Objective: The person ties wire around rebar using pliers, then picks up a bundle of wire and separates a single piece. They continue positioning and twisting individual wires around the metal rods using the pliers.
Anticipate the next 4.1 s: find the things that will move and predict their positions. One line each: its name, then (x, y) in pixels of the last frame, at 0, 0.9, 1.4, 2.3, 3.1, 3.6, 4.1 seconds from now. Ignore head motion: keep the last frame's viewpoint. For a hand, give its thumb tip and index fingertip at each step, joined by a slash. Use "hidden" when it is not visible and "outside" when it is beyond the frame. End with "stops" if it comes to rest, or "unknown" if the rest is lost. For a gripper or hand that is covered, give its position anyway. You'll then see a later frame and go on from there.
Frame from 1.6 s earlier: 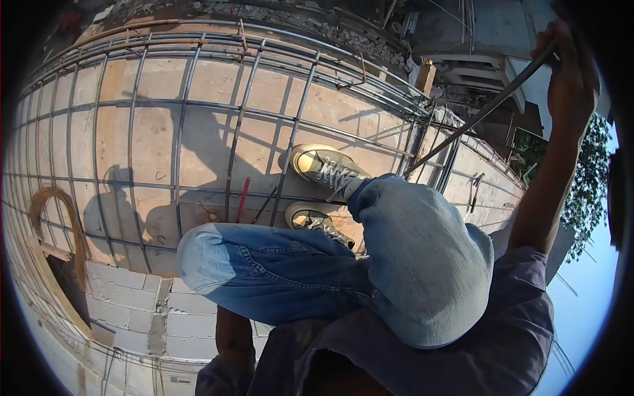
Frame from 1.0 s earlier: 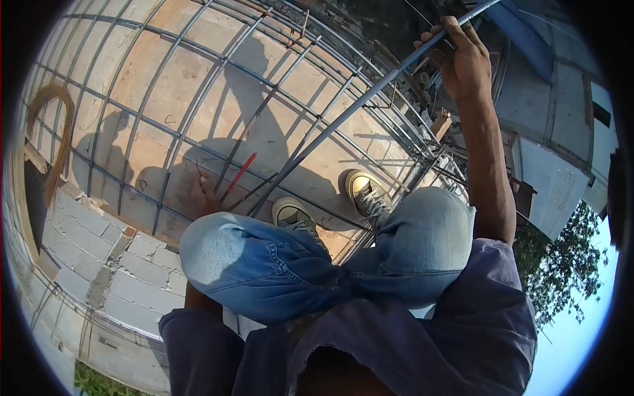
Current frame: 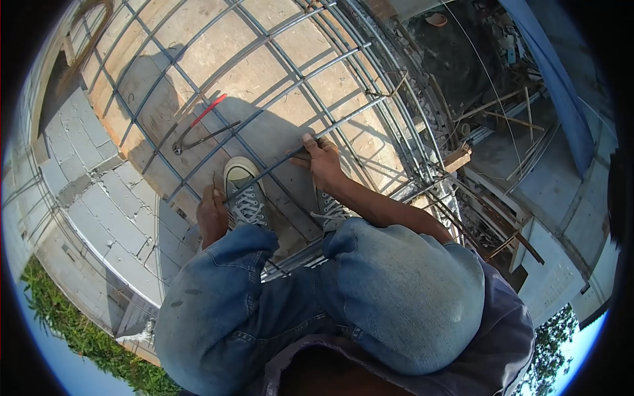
steel rebar rod: (292, 155) (274, 158) (268, 170) (281, 170) stops
short piece of tie wire: (215, 180) (204, 202) (199, 215) (202, 207) (203, 204) (200, 201) hidden
left hand: (216, 191)/(217, 188) (275, 261)/(282, 269) (205, 227)/(207, 222) (209, 218)/(207, 212) (211, 215)/(203, 210) (204, 211)/(201, 205) (203, 212)/(202, 206)
right hand: (306, 136)/(302, 139) (320, 128)/(318, 125) (320, 128)/(314, 134) (323, 131)/(322, 135) (327, 130)/(327, 129) (322, 131)/(322, 136) (285, 141)/(292, 137)

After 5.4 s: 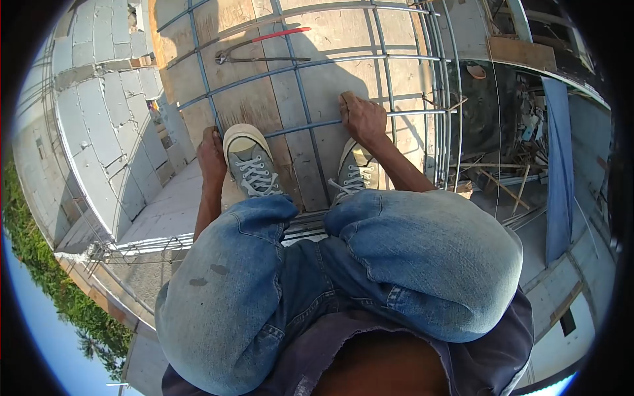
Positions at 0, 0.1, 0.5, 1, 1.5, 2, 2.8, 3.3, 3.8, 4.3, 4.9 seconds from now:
steel rebar rod: (317, 125) (318, 125) (316, 122) (311, 124) (309, 125) (313, 124) (299, 126) stops
short piece of tie wire: hidden hidden (228, 108) (284, 142) (301, 135) (305, 131) (310, 131) (311, 126) (311, 124) (312, 116) (307, 122)
left hand: (215, 131)/(218, 131) (216, 131)/(218, 131) (223, 129)/(227, 124) (294, 153)/(296, 155) (305, 136)/(309, 140) (306, 138)/(311, 140) (309, 141)/(308, 139) (305, 141)/(301, 134) (300, 125)/(301, 121) (301, 120)/(300, 119) (321, 98)/(317, 95)
right hand: (341, 100)/(347, 102) (342, 101)/(348, 102) (363, 77)/(366, 72) (323, 112)/(322, 111) (317, 112)/(319, 113) (318, 113)/(320, 107) (312, 132)/(311, 126) (314, 131)/(312, 123) (320, 138)/(316, 131) (318, 142)/(316, 137) (304, 144)/(308, 137)

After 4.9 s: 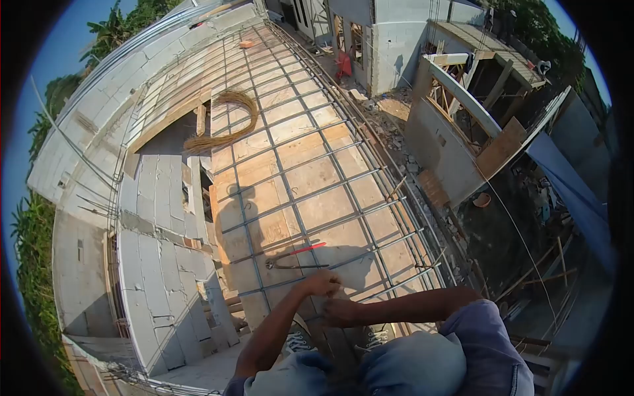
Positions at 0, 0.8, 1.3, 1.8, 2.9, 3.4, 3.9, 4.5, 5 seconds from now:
red-handled pliers: (295, 258) (295, 259) (293, 252) (363, 289) (341, 301) (335, 304) (352, 313) (351, 339) (369, 329)
left hand: (338, 289)/(336, 288) (288, 297)/(290, 294) (321, 317)/(319, 314) (324, 314)/(326, 312) (328, 315)/(330, 315) (328, 315)/(330, 315) (325, 315)/(326, 305) (354, 331)/(356, 326) (360, 328)/(359, 327)
right hand: (331, 322)/(334, 317) (314, 277)/(312, 266) (305, 263)/(301, 256) (381, 285)/(373, 287) (346, 309)/(343, 307) (334, 316)/(340, 310) (369, 320)/(368, 313) (337, 331)/(345, 342) (369, 335)/(374, 333)

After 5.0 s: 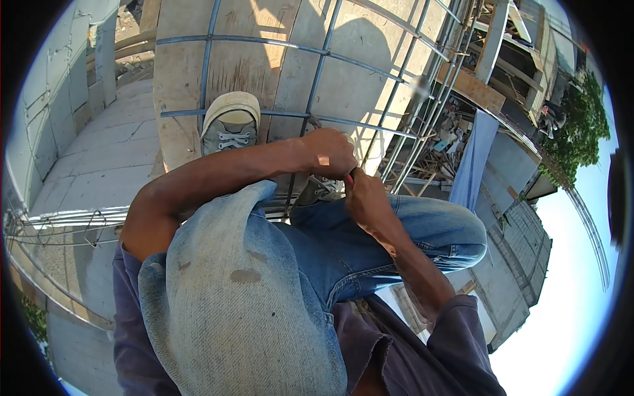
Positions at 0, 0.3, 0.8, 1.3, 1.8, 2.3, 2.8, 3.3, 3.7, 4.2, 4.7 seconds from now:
red-handled pliers: (349, 174) (333, 175) (338, 178) (343, 183) (335, 182) (330, 172) (339, 172) (499, 151) (422, 117) (344, 102) (344, 103)
left hand: (341, 168)/(336, 162) (336, 175)/(338, 167) (329, 174)/(329, 166) (333, 177)/(335, 170) (331, 178)/(337, 170) (318, 176)/(332, 168) (340, 181)/(351, 171) (272, 94)/(273, 65) (261, 97)/(261, 87) (264, 99)/(263, 95) (256, 20)/outside
right hand: (348, 184)/(352, 182) (322, 178)/(316, 193) (330, 193)/(340, 197) (333, 194)/(343, 206) (327, 184)/(305, 203) (333, 195)/(326, 187) (331, 186)/(313, 185) (502, 214)/(499, 176) (431, 150)/(430, 131) (359, 129)/(371, 102) (405, 116)/(414, 101)

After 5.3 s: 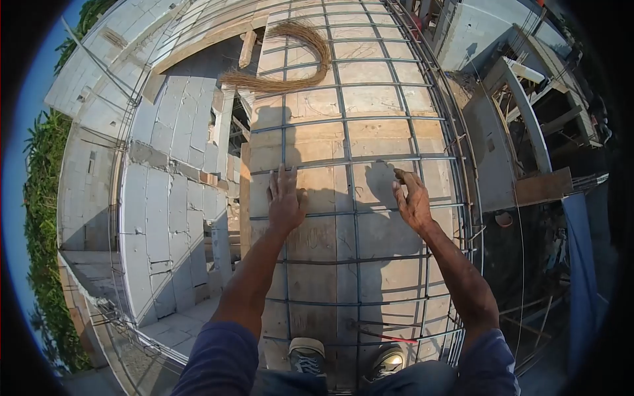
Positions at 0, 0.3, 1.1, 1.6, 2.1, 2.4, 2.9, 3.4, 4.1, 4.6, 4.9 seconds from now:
bundle of tie wire: (323, 57) (323, 57) (295, 24) (383, 58) (390, 227) (212, 355) hidden outside outside (222, 378) (193, 374)
long single wire strand: hidden hidden hidden hidden hidden hidden hidden hidden hidden (539, 206) (555, 217)
left hand: (306, 192)/(295, 169) (299, 194)/(293, 170) (294, 197)/(289, 179) (318, 239)/(319, 220) unknown
right hand: (397, 185)/(397, 170) (334, 93)/(327, 78) (290, 16)/(286, 16) (398, 52)/(382, 34) (376, 374)/(436, 217) unknown

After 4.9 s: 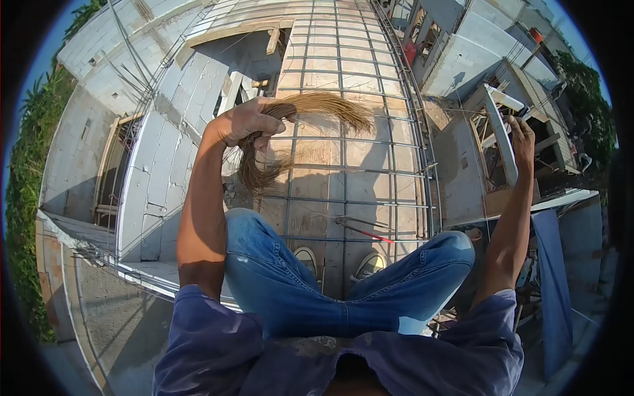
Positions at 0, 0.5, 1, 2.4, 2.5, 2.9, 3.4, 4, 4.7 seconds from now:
bundle of tie wire: (281, 108) (293, 106) (293, 123) (302, 128) (300, 128) (288, 126) (258, 111) outside (350, 76)
long single wire strand: (461, 107) (517, 118) (326, 134) (404, 94) (427, 133) (359, 119) hidden hidden (357, 100)
left hand: (289, 126)/(293, 121) (304, 120)/(300, 118) (312, 132)/(310, 126) (313, 148)/(312, 138) (314, 149)/(314, 139) (308, 146)/(305, 133) (270, 128)/(266, 117) (334, 13)/outside (342, 51)/(356, 63)
right hand: (517, 117)/(515, 120) (536, 118)/(529, 117) (328, 137)/(336, 137) (415, 95)/(414, 99) (361, 114)/(367, 121) (357, 124)/(371, 138) (580, 149)/(575, 148) (585, 222)/(581, 225) (356, 107)/(368, 119)

